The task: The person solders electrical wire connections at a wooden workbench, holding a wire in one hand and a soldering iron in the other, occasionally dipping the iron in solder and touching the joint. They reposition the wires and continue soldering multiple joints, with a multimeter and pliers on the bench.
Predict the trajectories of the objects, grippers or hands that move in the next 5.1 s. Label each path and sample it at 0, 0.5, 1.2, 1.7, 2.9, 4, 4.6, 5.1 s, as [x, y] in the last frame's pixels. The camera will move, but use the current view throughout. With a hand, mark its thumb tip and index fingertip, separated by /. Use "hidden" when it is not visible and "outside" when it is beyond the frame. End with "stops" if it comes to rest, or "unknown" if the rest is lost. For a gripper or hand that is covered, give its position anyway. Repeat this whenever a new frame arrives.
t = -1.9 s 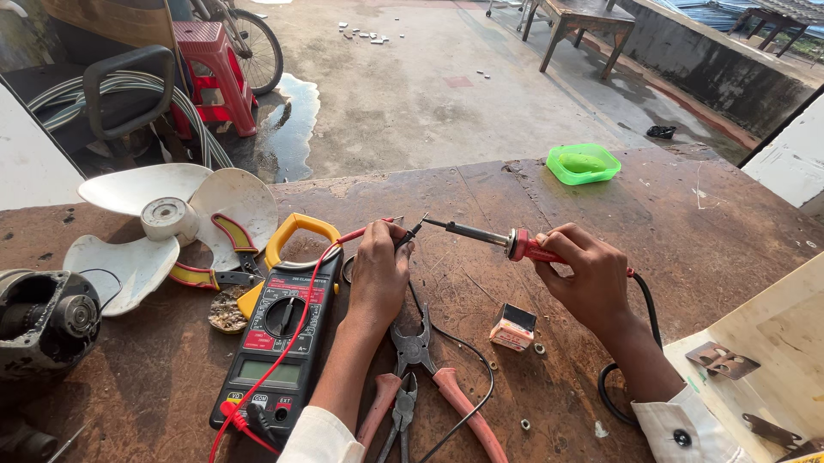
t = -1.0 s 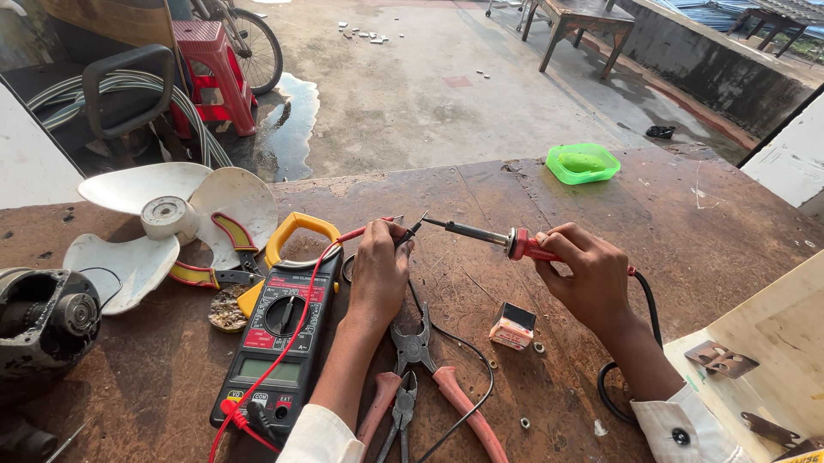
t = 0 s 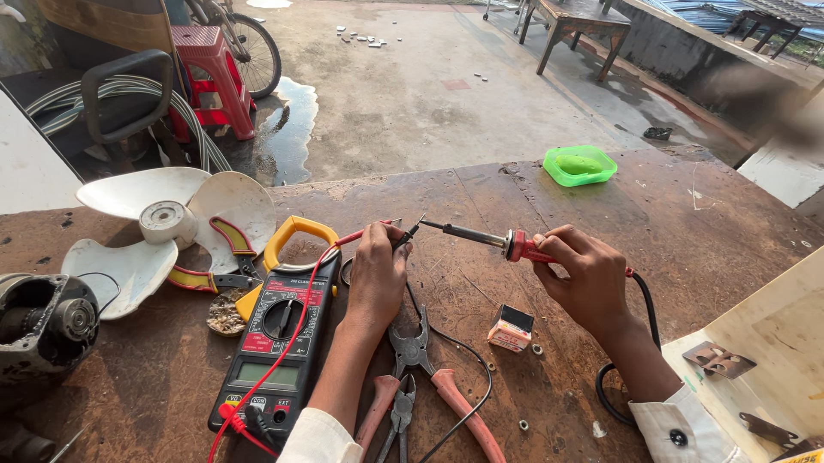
red-handled soldering iron: [514, 246] [515, 246] [556, 249] [558, 264] [552, 265] stops
black multimeter probe: [403, 239] [403, 239] [413, 250] [427, 253] [439, 263] stops
left hand: [405, 245]/[396, 236] [406, 246]/[396, 237] [417, 256]/[409, 245] [428, 261]/[430, 245] [434, 269]/[438, 262] stops
right hand: [534, 259]/[536, 242] [534, 260]/[536, 243] [569, 268]/[571, 243] [578, 282]/[570, 258] [574, 279]/[564, 256] stops

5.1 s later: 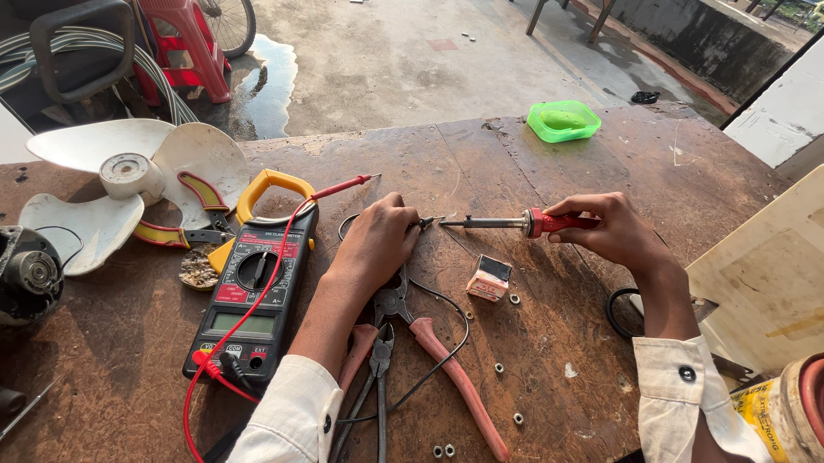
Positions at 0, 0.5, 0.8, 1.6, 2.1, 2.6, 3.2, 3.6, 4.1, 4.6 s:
red-handled soldering iron: [533, 223] [534, 223] [535, 226] [537, 230] [540, 232] [543, 233] [548, 235] [548, 232] [538, 220] [533, 218]
right hand: [554, 238]/[546, 214] [555, 236]/[546, 214] [559, 241]/[547, 218] [561, 245]/[550, 222] [566, 245]/[552, 221] [569, 245]/[554, 223] [572, 248]/[556, 226] [573, 244]/[558, 220] [559, 235]/[548, 212] [553, 232]/[544, 209]

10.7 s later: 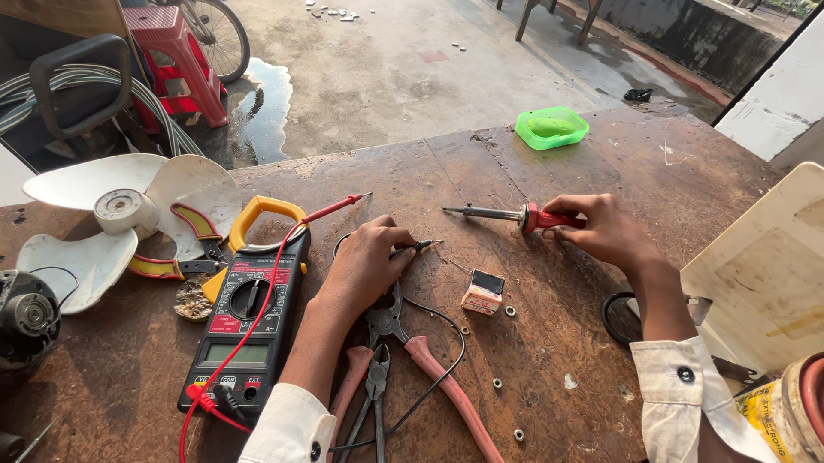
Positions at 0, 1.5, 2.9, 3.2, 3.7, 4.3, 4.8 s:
red-handled soldering iron: [529, 219] [532, 235] [529, 236] [528, 236] [529, 236] [532, 226] [532, 218]
black multimeter probe: [412, 248] [411, 244] [411, 243] [412, 243] [412, 243] [411, 244] [403, 234]
left hand: [410, 252]/[413, 243] [407, 248]/[410, 241] [407, 248]/[410, 241] [406, 248]/[409, 241] [408, 248]/[411, 242] [410, 249]/[411, 242] [404, 241]/[401, 231]
right hand: [550, 232]/[541, 209] [557, 251]/[545, 229] [556, 252]/[541, 228] [557, 252]/[541, 228] [555, 253]/[541, 229] [550, 244]/[540, 220] [551, 235]/[544, 212]

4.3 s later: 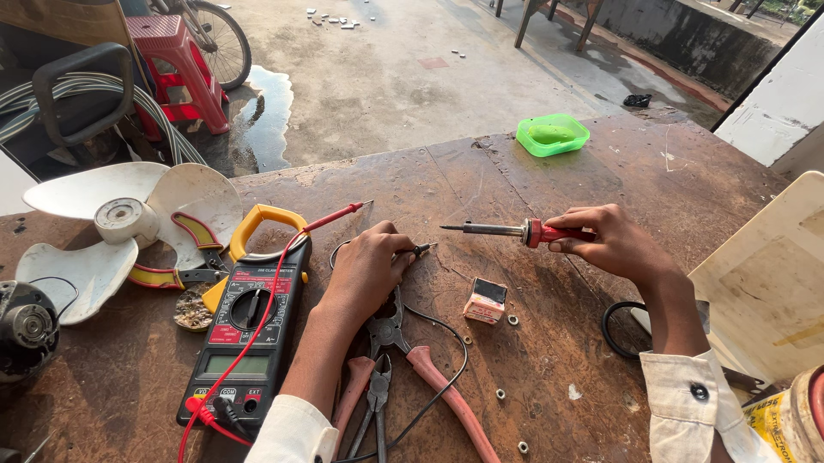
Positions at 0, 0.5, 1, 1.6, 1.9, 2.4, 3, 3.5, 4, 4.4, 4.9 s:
black multimeter probe: [412, 251] [404, 241] [399, 240] stops
left hand: [411, 256]/[413, 249] [405, 248]/[402, 238] [399, 248]/[394, 235] [398, 245]/[390, 232] stops

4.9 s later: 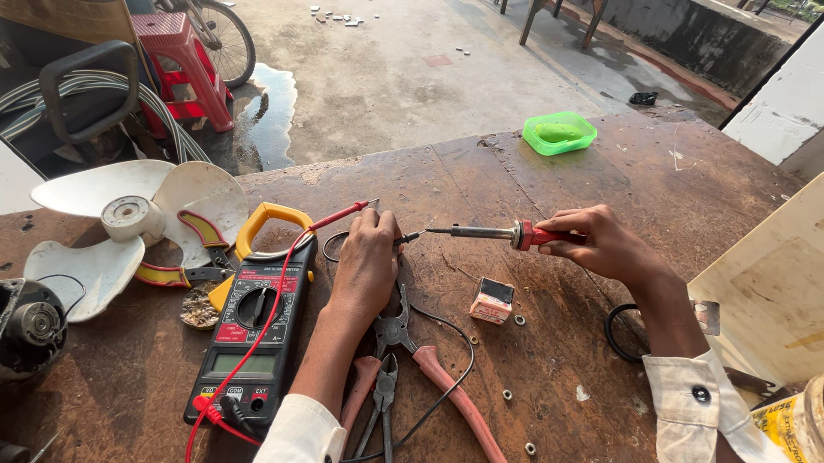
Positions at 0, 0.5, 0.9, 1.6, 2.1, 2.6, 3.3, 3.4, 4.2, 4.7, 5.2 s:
red-handled soldering iron: [523, 235] [526, 209] [519, 216] [518, 216] [517, 215] [518, 215] [520, 215] [520, 216] [515, 211] stops
black multimeter probe: [402, 240] [402, 236] [400, 227] [395, 230] [395, 231] [387, 204] [372, 199] [379, 199] [398, 211] [399, 216] [401, 233]
left hand: [398, 246]/[392, 235] [401, 243]/[394, 235] [406, 230]/[396, 226] [405, 234]/[394, 223] [404, 231]/[394, 223] [392, 212]/[399, 210] [368, 202]/[382, 185] [374, 202]/[391, 190] [398, 222]/[401, 215] [403, 227]/[401, 221] [397, 243]/[396, 235]
right hand: [544, 253]/[532, 233] [545, 227]/[544, 207] [537, 233]/[538, 214] [533, 232]/[536, 215] [533, 231]/[534, 215] [533, 231]/[536, 215] [534, 230]/[537, 215] [535, 231]/[536, 214] [525, 229]/[539, 207] [521, 233]/[531, 217] [523, 231]/[537, 214]

